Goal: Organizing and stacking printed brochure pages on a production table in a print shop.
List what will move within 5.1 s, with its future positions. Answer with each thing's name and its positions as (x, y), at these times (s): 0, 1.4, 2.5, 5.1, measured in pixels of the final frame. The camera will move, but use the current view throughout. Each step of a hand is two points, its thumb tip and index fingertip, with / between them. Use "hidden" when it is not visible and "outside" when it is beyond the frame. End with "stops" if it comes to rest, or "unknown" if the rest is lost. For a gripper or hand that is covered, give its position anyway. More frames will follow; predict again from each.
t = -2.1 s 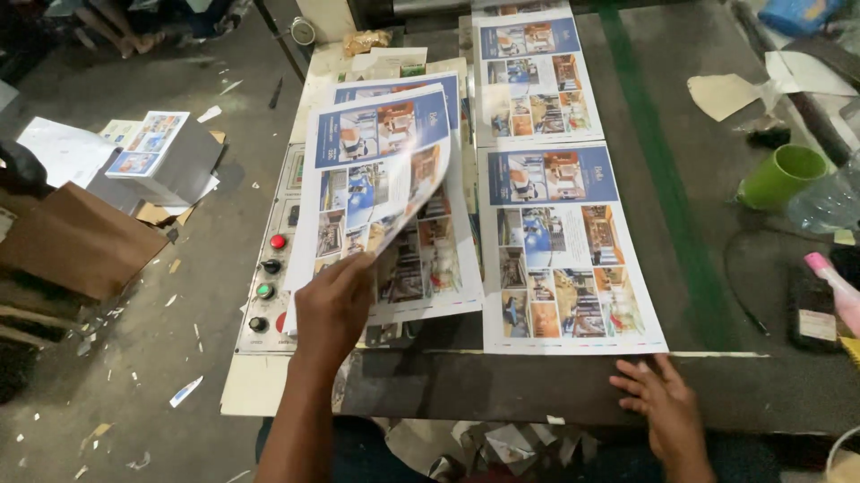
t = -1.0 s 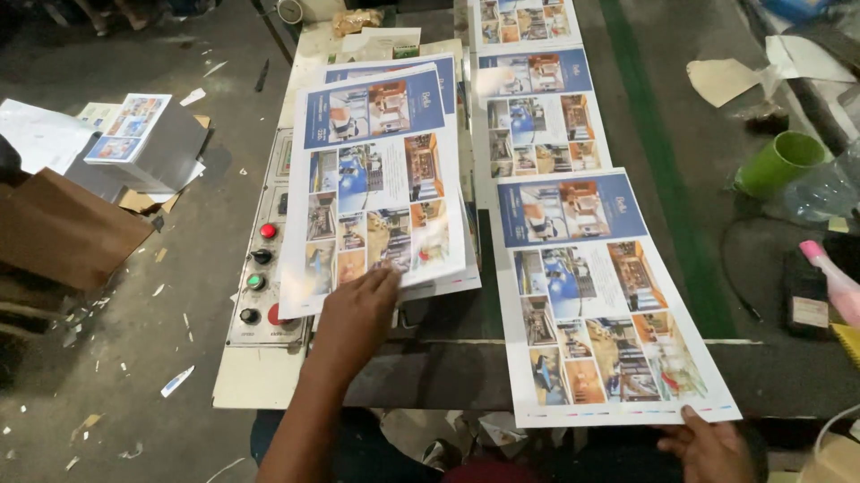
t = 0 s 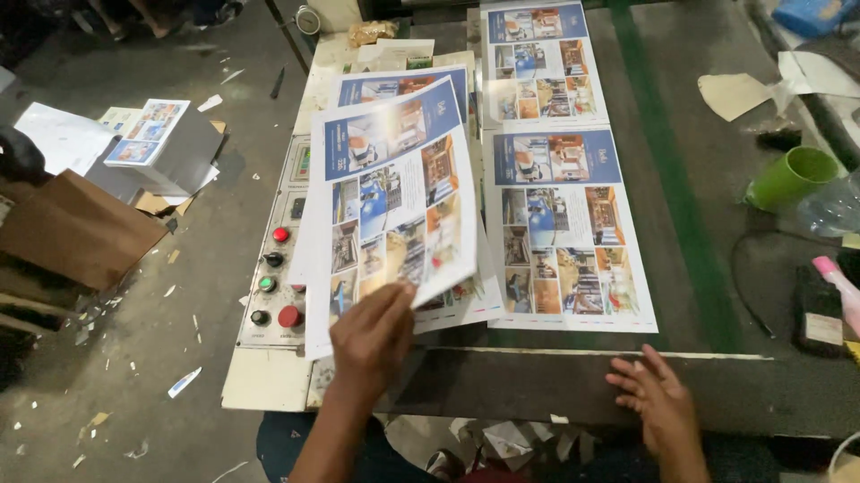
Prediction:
printed brochure sheet: (396, 201) (576, 283) (533, 20) (533, 20)
printed brochure sheet: hidden (401, 204) (582, 276) (550, 125)
left hand: (404, 299)/(406, 284) (407, 315)/(413, 285) (438, 295)/(417, 254) (406, 270)/(405, 257)
right hand: (640, 368)/(644, 348) (640, 402)/(636, 390) (661, 392)/(660, 367) unknown

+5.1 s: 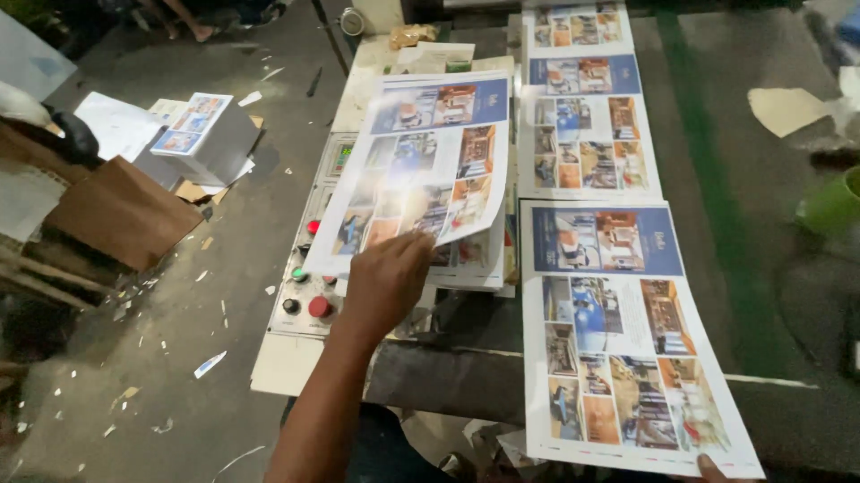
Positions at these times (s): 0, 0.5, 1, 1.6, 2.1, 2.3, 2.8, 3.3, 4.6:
printed brochure sheet: hidden (605, 258) (578, 125) (578, 125) (578, 125) (578, 125) (578, 125) (578, 125) hidden
printed brochure sheet: (427, 168) (435, 211) (522, 267) (621, 319) (614, 306) (611, 275) (578, 55) stops
printed brochure sheet: hidden (444, 89) (444, 89) (416, 182) (436, 189) (433, 197) (448, 234) (568, 274) (577, 39)
printed brochure sheet: hidden hidden hidden hidden (445, 83) (445, 83) (445, 83) (445, 83) (415, 185)
left hand: (433, 260)/(433, 247) (447, 309)/(447, 294) (574, 410)/(573, 382) (442, 294)/(436, 260) (448, 283)/(446, 270) (443, 298)/(444, 283) (496, 348)/(492, 333) (474, 304)/(470, 276) (422, 266)/(423, 254)

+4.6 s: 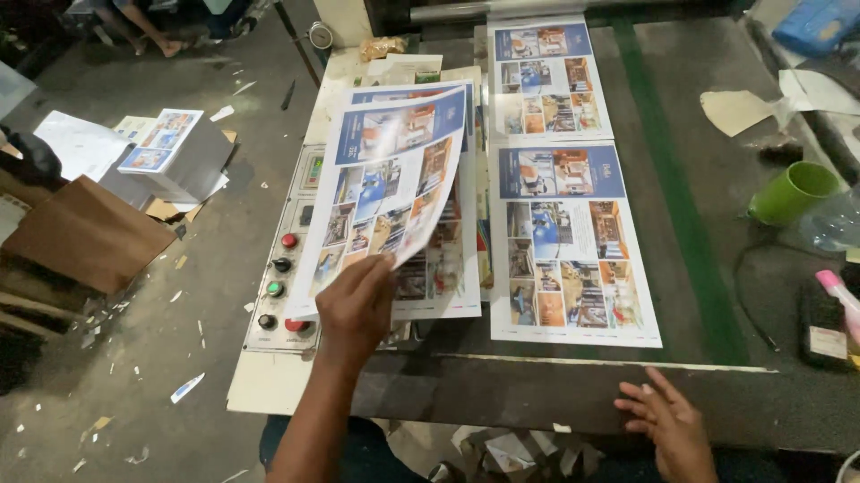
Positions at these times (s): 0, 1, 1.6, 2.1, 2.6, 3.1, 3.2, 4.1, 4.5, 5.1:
printed brochure sheet: (387, 199) (593, 309) (571, 271) (534, 56) stops
printed brochure sheet: (441, 262) (395, 195) (401, 209) (456, 249) (549, 283) (600, 318) (593, 313) (558, 127) stops
printed brochure sheet: hidden hidden (408, 95) (408, 95) (408, 95) (396, 173) (393, 178) (465, 250) (549, 277) (585, 310)
printed brochure sheet: hidden hidden hidden hidden hidden hidden hidden (370, 179) (370, 179) (401, 171)
left hand: (401, 276)/(402, 265) (415, 307)/(413, 282) (424, 302)/(422, 290) (506, 368)/(510, 344) (445, 296)/(438, 268) (406, 260)/(406, 250) (405, 260)/(406, 253) (535, 371)/(531, 354) (461, 307)/(458, 286) (407, 264)/(404, 252)
right hand: (645, 386)/(647, 369) (693, 435)/(689, 419) (648, 371)/(646, 361) (593, 387)/(587, 365) (658, 396)/(650, 379) (685, 449)/(687, 427) (678, 446)/(681, 426) (586, 390)/(580, 367) (645, 393)/(637, 378) (660, 440)/(662, 421)

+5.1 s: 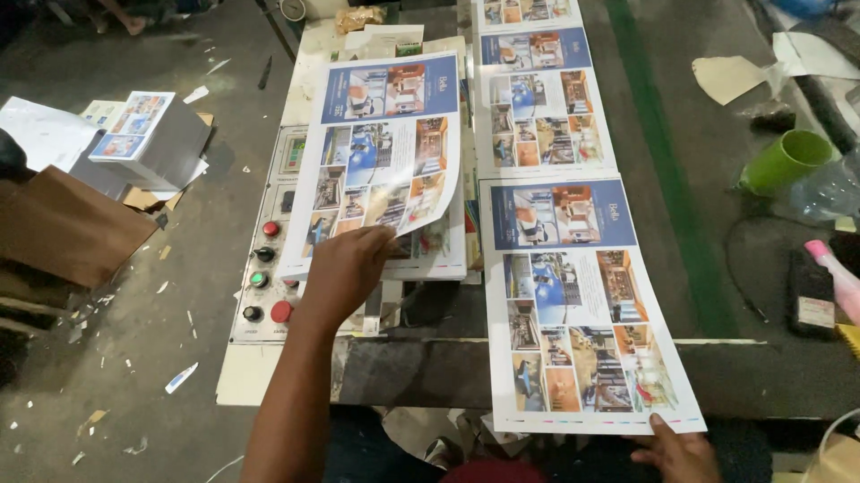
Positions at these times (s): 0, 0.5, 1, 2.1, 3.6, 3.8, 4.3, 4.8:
printed brochure sheet: (580, 295) (569, 236) (529, 18) (529, 18) (529, 18) (529, 18) hidden hidden
printed brochure sheet: (383, 161) (390, 196) (442, 249) (570, 277) (549, 97) stops
printed brochure sheet: hidden hidden (332, 211) (396, 189) (601, 301) (593, 299) (572, 249) (529, 33)
printed brochure sheet: hidden hidden hidden (392, 71) (387, 169) (384, 168) (398, 203) (488, 256)
left hand: (398, 254)/(395, 241) (419, 291)/(409, 287) (520, 350)/(517, 333) (409, 291)/(411, 276) (423, 290)/(404, 255) (404, 271)/(401, 259) (423, 298)/(420, 291) (552, 388)/(546, 360)
right hand: (654, 420)/(656, 401) (643, 355)/(645, 345) (561, 367)/(554, 346) (642, 392)/(642, 379) (678, 424)/(678, 405) (667, 427)/(668, 408) (641, 360)/(644, 347) (574, 382)/(563, 368)

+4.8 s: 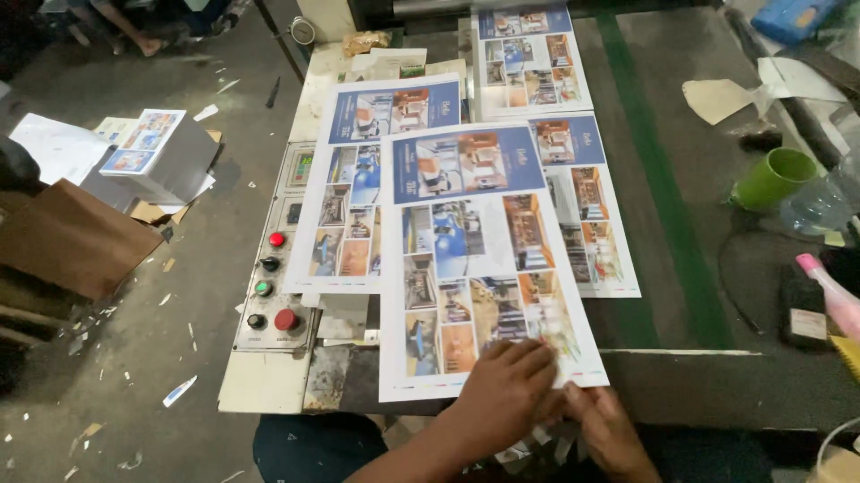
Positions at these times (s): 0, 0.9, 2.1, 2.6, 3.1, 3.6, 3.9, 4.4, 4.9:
printed brochure sheet: (484, 255) (582, 309) (512, 51) stops
printed brochure sheet: (352, 185) (387, 183) (497, 250) (591, 307) (567, 280) (512, 60) stops
printed brochure sheet: hidden hidden (357, 187) (389, 177) (393, 193) (414, 232) (478, 252) (577, 289) (575, 289)
printed brochure sheet: hidden hidden hidden hidden hidden hidden (349, 183) (383, 184) (388, 190)
left hand: (550, 388)/(543, 360) (410, 292)/(400, 270) (506, 348)/(496, 318) (398, 291)/(392, 265) (409, 296)/(408, 285) (462, 333)/(460, 320) (546, 389)/(539, 362) (416, 299)/(401, 256) (401, 283)/(403, 280)
right hand: (572, 385)/(561, 373) (671, 431)/(672, 416) (603, 364)/(591, 351) (689, 426)/(687, 405) (643, 403)/(641, 388) (627, 381)/(629, 363) (568, 382)/(558, 363) (674, 411)/(670, 392) (650, 425)/(648, 409)

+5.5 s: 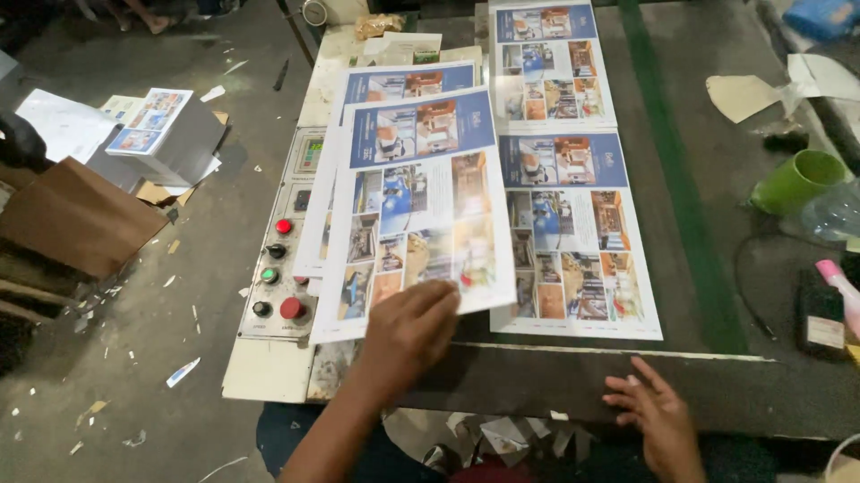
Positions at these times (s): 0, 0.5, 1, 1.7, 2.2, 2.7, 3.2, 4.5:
printed brochure sheet: (423, 208) (541, 260) (600, 312) (574, 250) (562, 103) stops
printed brochure sheet: hidden (386, 164) (404, 161) (400, 160) (455, 208) (577, 273) (594, 302) (569, 103)
printed brochure sheet: hidden hidden hidden hidden (343, 168) (343, 168) (404, 168) (569, 268)
left hand: (452, 314)/(455, 295) (491, 322)/(489, 300) (411, 274)/(405, 244) (396, 244)/(383, 245) (510, 340)/(511, 313) (450, 298)/(439, 273) (412, 269)/(405, 266) (457, 315)/(448, 284)
right hand: (632, 379)/(634, 360) (635, 374)/(625, 361) (685, 440)/(683, 422) (645, 367)/(652, 356) (572, 381)/(571, 349) (659, 390)/(656, 372) (653, 432)/(657, 414) (649, 392)/(641, 376)

